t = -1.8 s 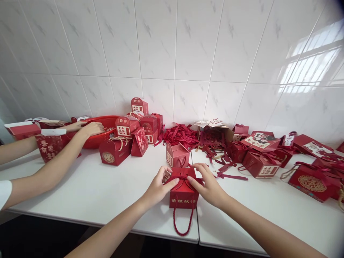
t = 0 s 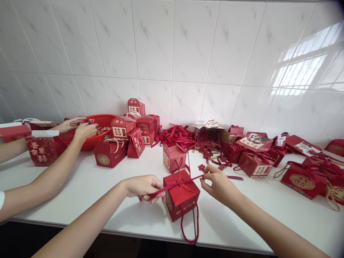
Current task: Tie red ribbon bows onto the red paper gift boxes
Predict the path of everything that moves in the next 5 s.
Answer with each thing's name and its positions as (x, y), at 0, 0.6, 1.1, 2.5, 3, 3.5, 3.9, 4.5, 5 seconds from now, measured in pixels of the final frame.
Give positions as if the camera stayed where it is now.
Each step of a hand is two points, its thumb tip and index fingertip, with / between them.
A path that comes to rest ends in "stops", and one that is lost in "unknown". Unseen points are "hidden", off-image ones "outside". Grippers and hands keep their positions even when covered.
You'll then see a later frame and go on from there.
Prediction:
dark red gift box with gold lettering and rope handle: (182, 196) (183, 200) (183, 201) (185, 201) (220, 207) (244, 171) stops
red satin ribbon: (180, 183) (181, 181) (183, 180) (183, 186) (211, 183) (290, 167) (290, 167) hidden hidden
light red gift box with rounded flaps and cream labels: (175, 158) (175, 158) (175, 158) (175, 158) (174, 156) (169, 162) (159, 162) (166, 166) (169, 168)
red satin ribbon: (178, 165) (178, 165) (178, 165) (178, 165) (178, 165) (182, 173) (179, 176) (189, 163) (205, 175)
left hand: (165, 198)/(162, 203) (175, 184)/(186, 181) (182, 183)/(186, 189) (170, 181)/(167, 188) (174, 160)/(160, 145) (159, 154)/(161, 155) (149, 149)/(151, 153) (163, 156)/(162, 156) (166, 158)/(165, 159)
right hand: (203, 178)/(204, 187) (182, 184)/(183, 188) (189, 188)/(194, 185) (200, 193)/(195, 181) (229, 213)/(214, 194) (206, 173)/(204, 167) (180, 187)/(179, 184) (199, 152)/(201, 160) (192, 147)/(195, 153)

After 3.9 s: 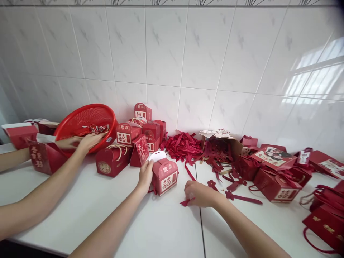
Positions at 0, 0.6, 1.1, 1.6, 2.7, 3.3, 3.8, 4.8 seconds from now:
light red gift box with rounded flaps and cream labels: (164, 176) (172, 183) (176, 185) (178, 187) (181, 191) (180, 194) (181, 196) (191, 210)
red satin ribbon: (188, 196) (208, 193) (230, 210) (211, 200) (208, 201) (203, 181) (202, 205) (197, 194)
left hand: (154, 160)/(155, 163) (170, 169)/(168, 168) (173, 172)/(171, 172) (172, 171)/(173, 172) (175, 174)/(179, 169) (177, 176)/(180, 175) (177, 176)/(180, 182) (179, 184)/(181, 185)
right hand: (187, 207)/(186, 204) (217, 175)/(220, 185) (207, 165)/(210, 172) (190, 180)/(193, 188) (185, 182)/(184, 182) (222, 171)/(217, 170) (199, 186)/(198, 188) (185, 188)/(185, 188)

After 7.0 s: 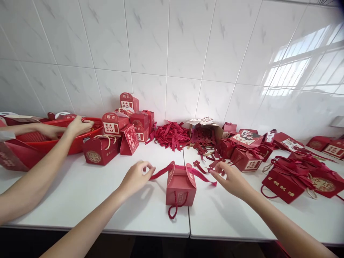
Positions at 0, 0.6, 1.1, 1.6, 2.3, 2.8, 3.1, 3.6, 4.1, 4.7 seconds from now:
red satin ribbon: (181, 169) (181, 167) (183, 166) (182, 165) (187, 135) (181, 141) (187, 140) (178, 173) stops
left hand: (157, 169)/(154, 173) (149, 163)/(153, 158) (169, 132)/(172, 134) (174, 113)/(180, 113) (191, 129)/(188, 140) (178, 131)/(182, 140) (179, 143)/(175, 152) (141, 175)/(133, 179) (168, 172)/(164, 159) (165, 166)/(160, 168)
right hand: (211, 172)/(216, 176) (212, 166)/(215, 166) (208, 132)/(205, 133) (201, 121)/(198, 124) (194, 128)/(190, 134) (197, 139)/(186, 141) (205, 135)/(198, 134) (221, 174)/(220, 176) (189, 169)/(186, 164) (195, 168)/(204, 171)

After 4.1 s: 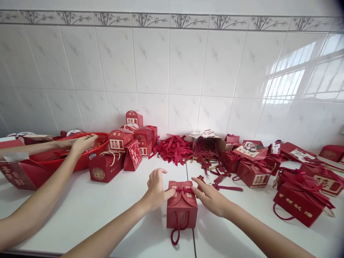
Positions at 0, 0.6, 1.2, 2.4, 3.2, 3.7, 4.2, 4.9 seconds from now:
light red gift box with rounded flaps and cream labels: (182, 206) (182, 206) (186, 210) (188, 213) (195, 209) (284, 150) (278, 152) hidden
red satin ribbon: (182, 190) (182, 191) (185, 187) (185, 195) (191, 189) (293, 140) (292, 145) hidden
left hand: (171, 189)/(168, 176) (169, 183)/(164, 186) (184, 186)/(189, 186) (179, 185)/(176, 195) (172, 185)/(173, 181) (160, 191)/(160, 184) (161, 195)/(163, 188) (161, 195)/(162, 187)
right hand: (192, 187)/(190, 180) (199, 186)/(208, 189) (187, 185)/(189, 192) (203, 197)/(207, 198) (206, 218)/(196, 179) (276, 149)/(304, 143) (279, 154)/(297, 150) (275, 163)/(293, 160)

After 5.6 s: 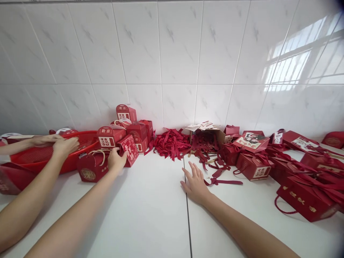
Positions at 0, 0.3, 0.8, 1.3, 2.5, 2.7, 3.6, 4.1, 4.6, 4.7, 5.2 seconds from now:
red triangular floral gift box: (128, 150) (135, 155) (150, 167) (152, 168) (151, 168) (151, 168) (163, 141) (178, 143) (188, 148) (190, 146) (188, 142)
red and tan leather strap: hidden hidden hidden hidden (215, 173) (214, 172) (192, 171) (186, 166) (183, 164) (186, 153) (173, 138)
left hand: (128, 152)/(119, 147) (132, 151)/(129, 142) (143, 159)/(144, 158) (144, 160)/(145, 160) (145, 161)/(145, 160) (145, 160)/(146, 160) (159, 138)/(165, 130) (173, 148)/(187, 137) (182, 154)/(184, 142) (193, 158)/(181, 137) (159, 141)/(158, 143)
right hand: (183, 183)/(182, 171) (188, 172)/(185, 165) (208, 153)/(205, 152) (209, 162)/(207, 163) (211, 172)/(209, 171) (208, 167)/(209, 166) (189, 152)/(185, 153) (189, 148)/(189, 145) (191, 144)/(199, 137) (193, 142)/(199, 141) (195, 141)/(199, 140)

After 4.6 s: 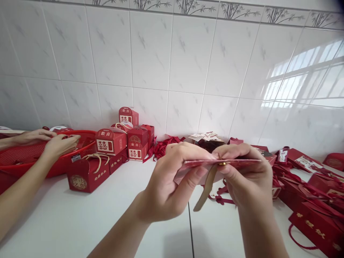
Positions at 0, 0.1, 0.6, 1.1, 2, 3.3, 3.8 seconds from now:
red triangular floral gift box: (215, 168) (214, 164) (211, 158) (204, 164) (209, 167) (206, 168) (197, 172)
red and tan leather strap: (207, 188) (209, 172) (192, 152) (179, 169) (188, 169) (187, 173) (185, 159)
left hand: (208, 175)/(215, 162) (219, 180)/(208, 154) (177, 154)/(176, 157) (181, 155)/(189, 156) (196, 163)/(203, 159) (197, 168)/(201, 160) (187, 170)/(189, 151)
right hand: (217, 163)/(226, 155) (217, 159)/(225, 159) (215, 157)/(224, 157) (199, 176)/(207, 176) (206, 172)/(215, 172) (203, 172)/(204, 168) (197, 162)/(199, 163)

